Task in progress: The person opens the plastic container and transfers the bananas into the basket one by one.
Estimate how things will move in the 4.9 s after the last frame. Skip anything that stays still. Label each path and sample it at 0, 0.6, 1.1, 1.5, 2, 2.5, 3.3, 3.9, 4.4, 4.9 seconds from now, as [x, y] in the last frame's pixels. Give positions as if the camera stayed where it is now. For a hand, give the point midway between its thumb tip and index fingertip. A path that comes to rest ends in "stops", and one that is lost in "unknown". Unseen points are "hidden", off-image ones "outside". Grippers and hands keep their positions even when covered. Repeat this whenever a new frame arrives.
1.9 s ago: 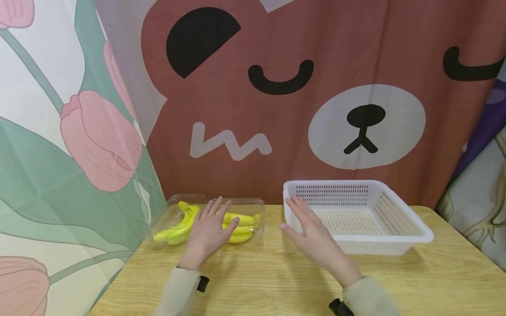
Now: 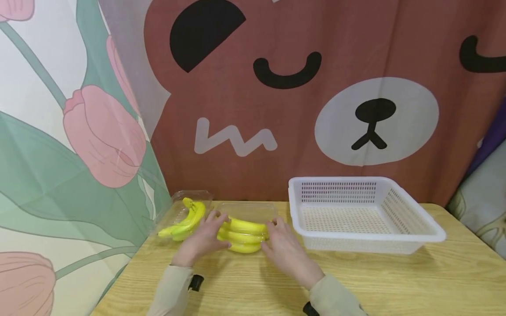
clear plastic clamshell container: [244, 226] [244, 226] [244, 225] [246, 224] [245, 224] [245, 224] [247, 223] [250, 211] stops
left hand: [233, 234] [228, 227] [222, 228] [218, 224] [215, 220] [218, 214] [232, 227] stops
right hand: [266, 233] [264, 233] [265, 235] [266, 232] [264, 223] [270, 212] [273, 214] [273, 201] [268, 204] [256, 214]

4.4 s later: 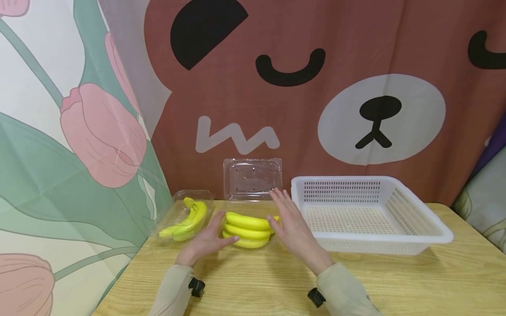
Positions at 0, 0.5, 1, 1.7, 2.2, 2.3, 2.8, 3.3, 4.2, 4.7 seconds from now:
bunch of three yellow bananas: [249, 230] [249, 230] [245, 230] [246, 230] [246, 226] [246, 224] [245, 217] [246, 211] [257, 206] [274, 202]
right hand: [271, 203] [258, 214] [254, 223] [256, 224] [257, 221] [258, 219] [258, 212] [259, 205] [273, 199] [291, 197]

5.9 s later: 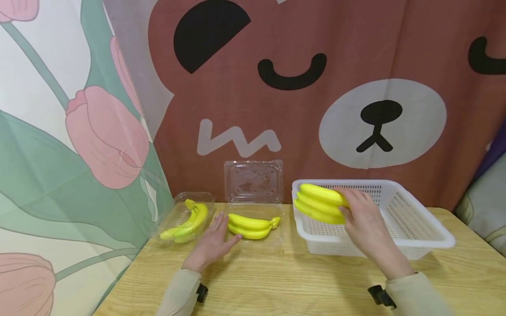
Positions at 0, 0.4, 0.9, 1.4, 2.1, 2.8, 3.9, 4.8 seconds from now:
bunch of three yellow bananas: [321, 204] [338, 209] [352, 215] [354, 219] [356, 223] [357, 225] stops
right hand: [341, 200] [356, 205] [370, 207] [372, 212] [370, 216] [369, 217] [340, 209] [266, 223]

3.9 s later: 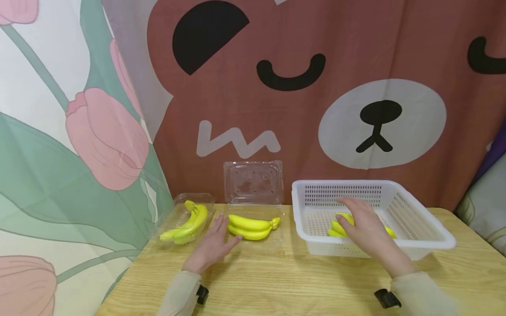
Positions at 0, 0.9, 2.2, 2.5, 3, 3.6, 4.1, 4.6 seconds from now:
bunch of two yellow bananas: [251, 228] [251, 228] [249, 228] [250, 228] [250, 222] [250, 213] [250, 207] [262, 205]
right hand: [340, 209] [265, 224] [254, 227] [254, 227] [256, 221] [255, 211] [258, 206] [271, 205]

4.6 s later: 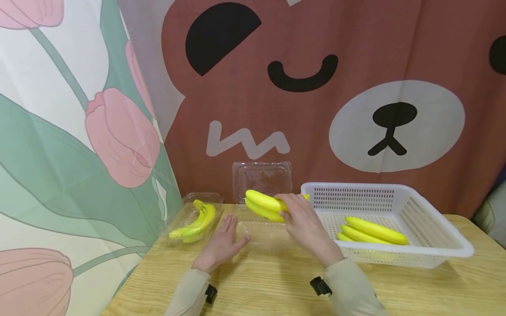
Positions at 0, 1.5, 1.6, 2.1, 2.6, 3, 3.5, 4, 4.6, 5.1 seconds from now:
bunch of two yellow bananas: [270, 206] [348, 221] [347, 224] [349, 228] [351, 229] [351, 230] [343, 234] stops
right hand: [279, 206] [358, 221] [357, 223] [354, 226] [353, 226] [353, 226] [350, 225] [342, 223] [312, 222] [274, 227]

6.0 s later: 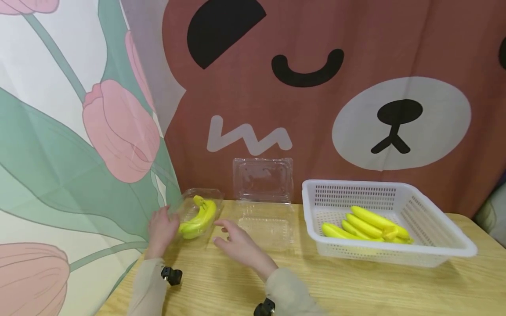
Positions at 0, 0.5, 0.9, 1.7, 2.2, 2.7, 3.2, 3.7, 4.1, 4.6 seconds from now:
clear plastic clamshell container with bananas: [196, 215] [197, 217] [195, 224] [190, 217] [202, 207] [217, 206] [233, 208] [253, 208] [269, 208] [281, 207]
left hand: [174, 210] [174, 213] [177, 219] [169, 211] [179, 200] [193, 196] [208, 202] [230, 202] [245, 202] [258, 202]
right hand: [215, 230] [209, 243] [212, 244] [211, 230] [227, 209] [245, 206] [261, 209] [281, 210] [301, 209] [315, 207]

